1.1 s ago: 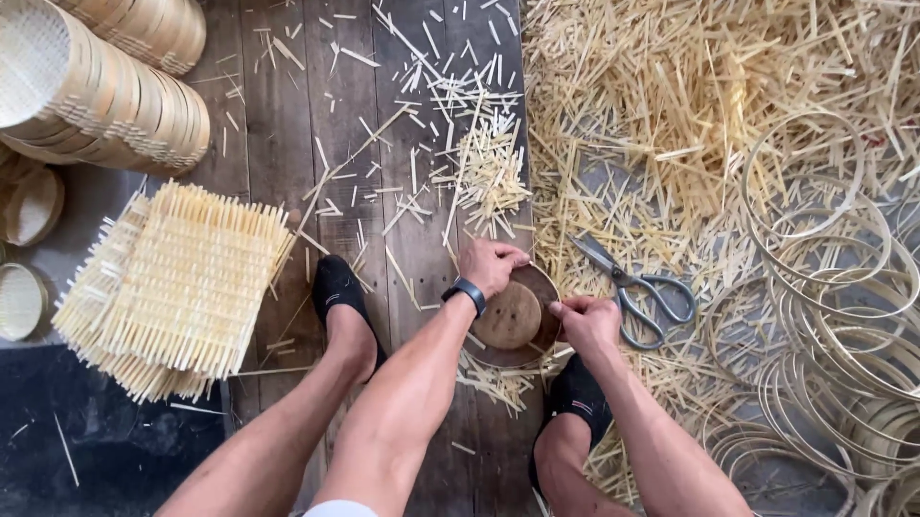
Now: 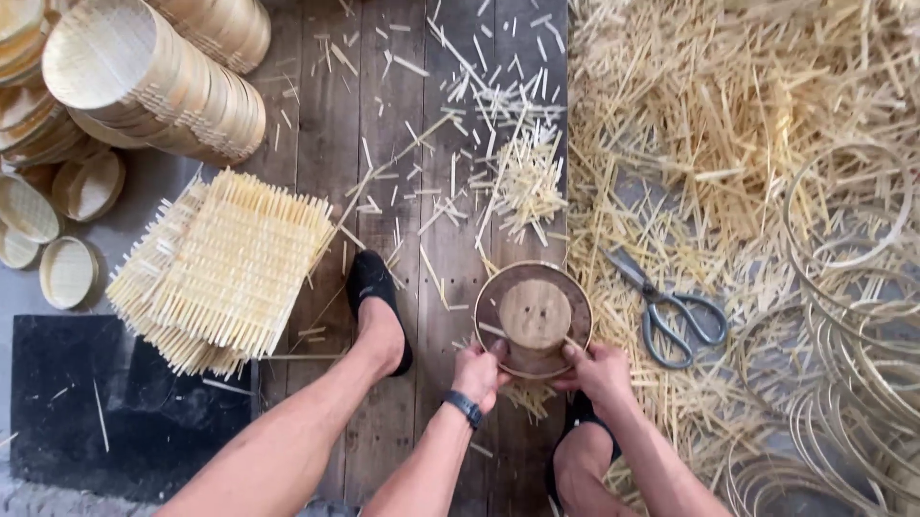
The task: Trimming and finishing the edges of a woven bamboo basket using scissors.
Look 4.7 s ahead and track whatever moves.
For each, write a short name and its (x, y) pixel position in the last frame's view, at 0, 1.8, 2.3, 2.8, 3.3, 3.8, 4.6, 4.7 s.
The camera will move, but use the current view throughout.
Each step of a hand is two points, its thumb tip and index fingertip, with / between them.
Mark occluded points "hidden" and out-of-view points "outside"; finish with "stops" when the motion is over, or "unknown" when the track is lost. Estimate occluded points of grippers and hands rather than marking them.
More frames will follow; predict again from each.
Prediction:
round dark wooden mold: (533, 319) (546, 332) (517, 313) (505, 302) hidden hidden hidden hidden
shallow round woven bamboo basket: (533, 320) outside outside hidden hidden hidden hidden hidden
woven bamboo mat: hidden (217, 280) (214, 276) (309, 212) (523, 309) (528, 311) (517, 302) (514, 307)
woven bamboo mat: hidden hidden hidden (307, 170) (462, 179) stops
left hand: (502, 341)/(507, 340) (511, 322)/(517, 326) (275, 291)/(234, 256) (345, 283)/(347, 254) (462, 304)/(425, 280) (471, 312)/(437, 292) (506, 366)/(504, 368) (505, 368)/(509, 374)

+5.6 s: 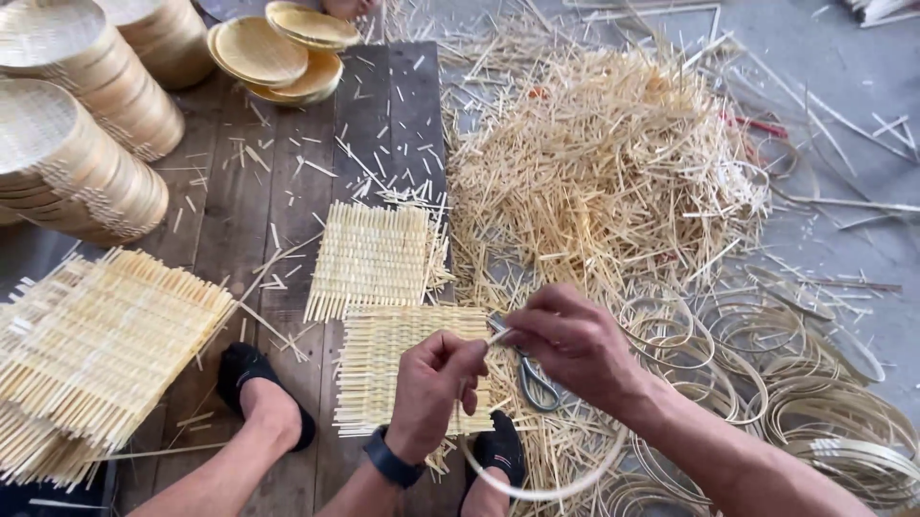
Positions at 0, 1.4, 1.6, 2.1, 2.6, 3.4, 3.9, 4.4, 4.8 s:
thin bamboo hoop: (543, 416) (407, 363) (410, 347) (415, 362) (418, 365) (423, 369) (414, 372) (427, 377) (422, 371)
left hand: (476, 343)/(476, 367) (354, 301)/(355, 325) (353, 301)/(360, 323) (374, 360)/(368, 353) (377, 361)/(368, 357) (380, 365)/(373, 360) (415, 328)/(424, 318) (420, 330)/(433, 326) (417, 321)/(426, 320)
right hand: (508, 341)/(506, 324) (485, 321)/(476, 336) (486, 326)/(480, 331) (467, 357)/(476, 353) (470, 360)/(478, 355) (473, 365)/(484, 361) (413, 421)/(413, 441) (422, 426)/(421, 439) (419, 414)/(419, 435)

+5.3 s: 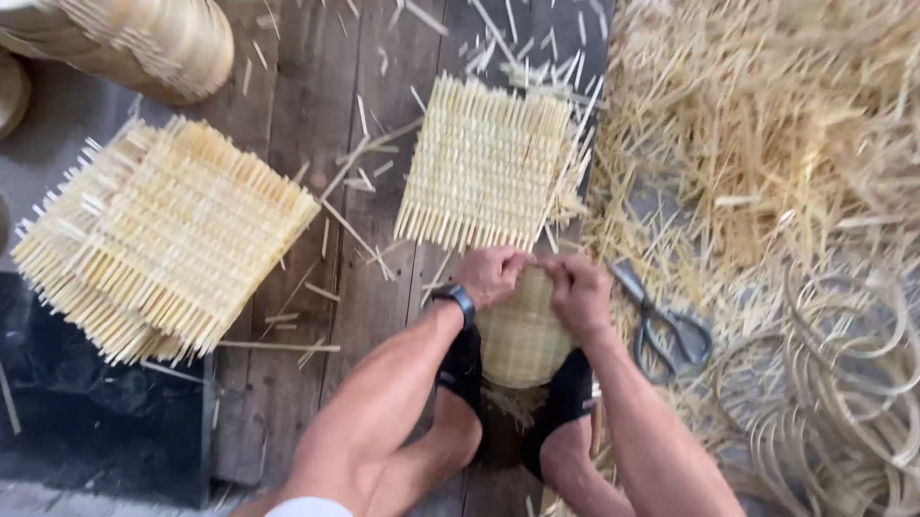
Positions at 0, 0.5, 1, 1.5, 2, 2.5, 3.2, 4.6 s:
round dark wooden mold: hidden hidden hidden hidden (529, 287) (556, 312) (560, 320) (563, 314)
woven bamboo mat: (523, 325) (538, 338) (551, 329) (571, 359) (560, 301) (592, 323) (596, 335) (597, 324)
thin bamboo hoop: (523, 325) (530, 329) (543, 319) hidden hidden hidden hidden hidden
large gray metal scissors: (657, 322) (657, 322) (657, 322) (657, 322) (638, 323) (657, 328) (641, 316) (664, 308)
left hand: (523, 259)/(528, 259) (491, 261)/(479, 258) (501, 263)/(488, 262) (552, 354)/(565, 332) (564, 305)/(524, 238) (570, 359)/(572, 279) (551, 361)/(582, 284) (563, 357)/(594, 291)
right hand: (552, 263)/(548, 261) (525, 238)/(529, 247) (562, 240)/(572, 231) (707, 387)/(711, 382) (631, 356)/(650, 338) (639, 350)/(675, 326) (652, 320)/(665, 316) (663, 323)/(688, 317)

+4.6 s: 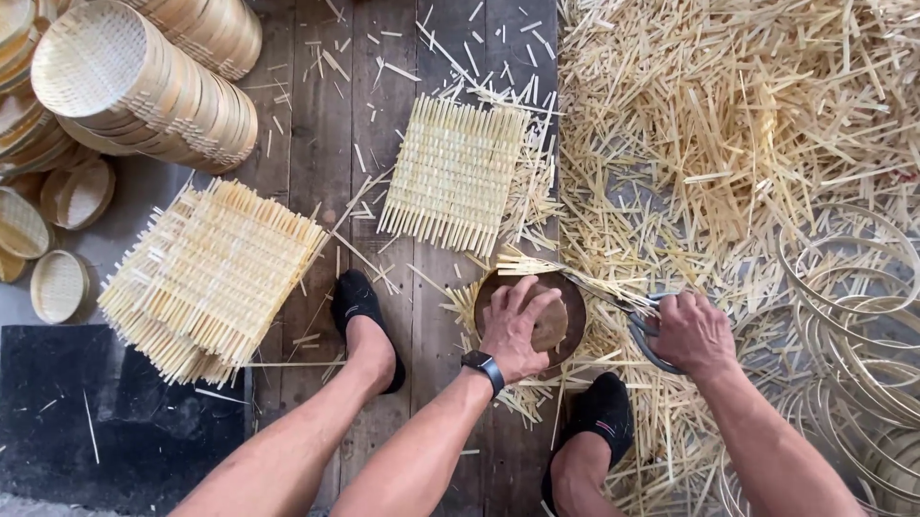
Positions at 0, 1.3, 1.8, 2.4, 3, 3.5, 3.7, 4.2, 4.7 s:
round dark wooden mold: (532, 317) (528, 312) (529, 313) (535, 322) (537, 346) (540, 344) (544, 346) (540, 337) (544, 368)
woven bamboo mat: (532, 317) (529, 312) (530, 314) (536, 322) (538, 346) (540, 345) (545, 347) (540, 339) (535, 365)
large gray metal scissors: (632, 304) (626, 306) (623, 305) (661, 300) (673, 320) stops
left hand: (539, 357)/(554, 294) (558, 362)/(549, 290) (557, 345)/(532, 279) (552, 342)/(547, 283) (552, 286)/(543, 286) (495, 324)/(488, 319) (499, 326)/(494, 324) (518, 371)/(526, 365) (506, 364)/(506, 341)
right hand: (644, 320)/(672, 313) (643, 328)/(664, 311) (628, 326)/(662, 308) (675, 330)/(694, 329) (589, 328)/(591, 332) (587, 364)/(583, 371) (591, 361)/(589, 366) (574, 371)/(568, 369) (558, 370)/(594, 333)

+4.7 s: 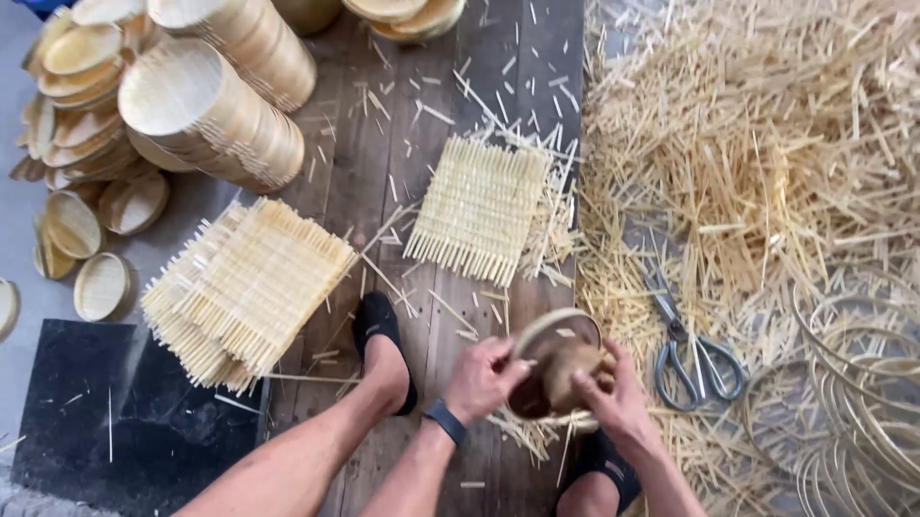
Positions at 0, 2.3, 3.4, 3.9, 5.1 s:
round dark wooden mold: (561, 372) (539, 336) hidden hidden hidden
woven bamboo mat: (552, 365) outside stops
woven bamboo mat: (477, 208) (471, 193) (512, 340) (531, 343) (522, 330)
left hand: (523, 364)/(525, 344) (507, 264)/(480, 230) (464, 330)/(436, 291) (476, 339)/(472, 327) (505, 377)/(536, 328)
right hand: (574, 375)/(611, 343) (570, 392)/(568, 392) (579, 372)/(591, 360) (576, 355)/(584, 338) (567, 346)/(576, 333)

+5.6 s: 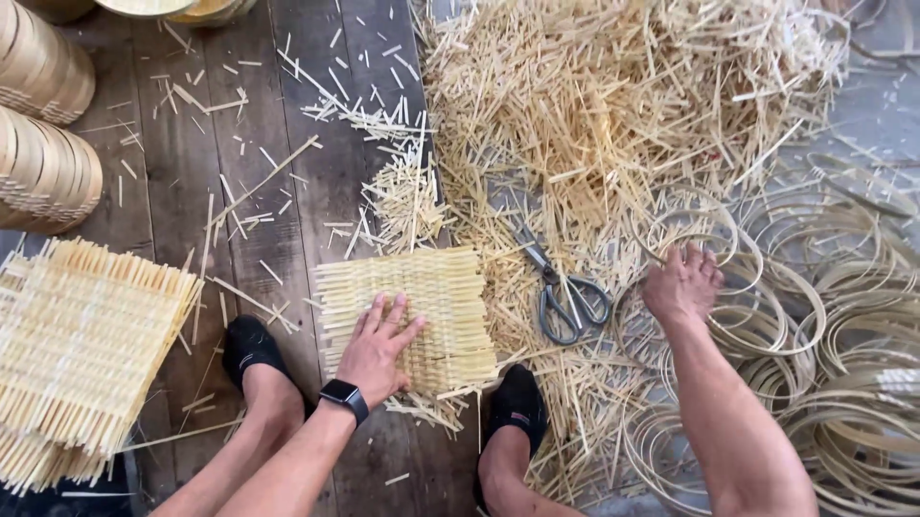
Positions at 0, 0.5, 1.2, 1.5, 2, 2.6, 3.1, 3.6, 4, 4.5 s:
woven bamboo mat: (407, 325) (409, 336) (409, 336) (409, 336) (409, 336) (409, 336) (409, 336) (409, 336) (404, 320) (385, 293)
thin bamboo hoop: (684, 225) (712, 312) (462, 332) (447, 326) (429, 320) (438, 326) (445, 321) (449, 325) (435, 323) (423, 304)
left hand: (407, 384)/(427, 314) (460, 300)/(431, 263) (380, 284)/(396, 308) (372, 289)/(387, 310) (375, 312)/(373, 299) (381, 316)/(381, 311) (395, 317)/(388, 310) (397, 316)/(391, 310) (423, 274)/(424, 261) (395, 243)/(403, 237)
right hand: (659, 265)/(677, 249) (665, 320)/(653, 322) (511, 261)/(502, 292) (504, 243)/(512, 282) (477, 304)/(483, 291) (484, 307)/(490, 299) (490, 308)/(496, 297) (497, 308)/(504, 298) (429, 370)/(432, 389) (425, 301)/(435, 294)

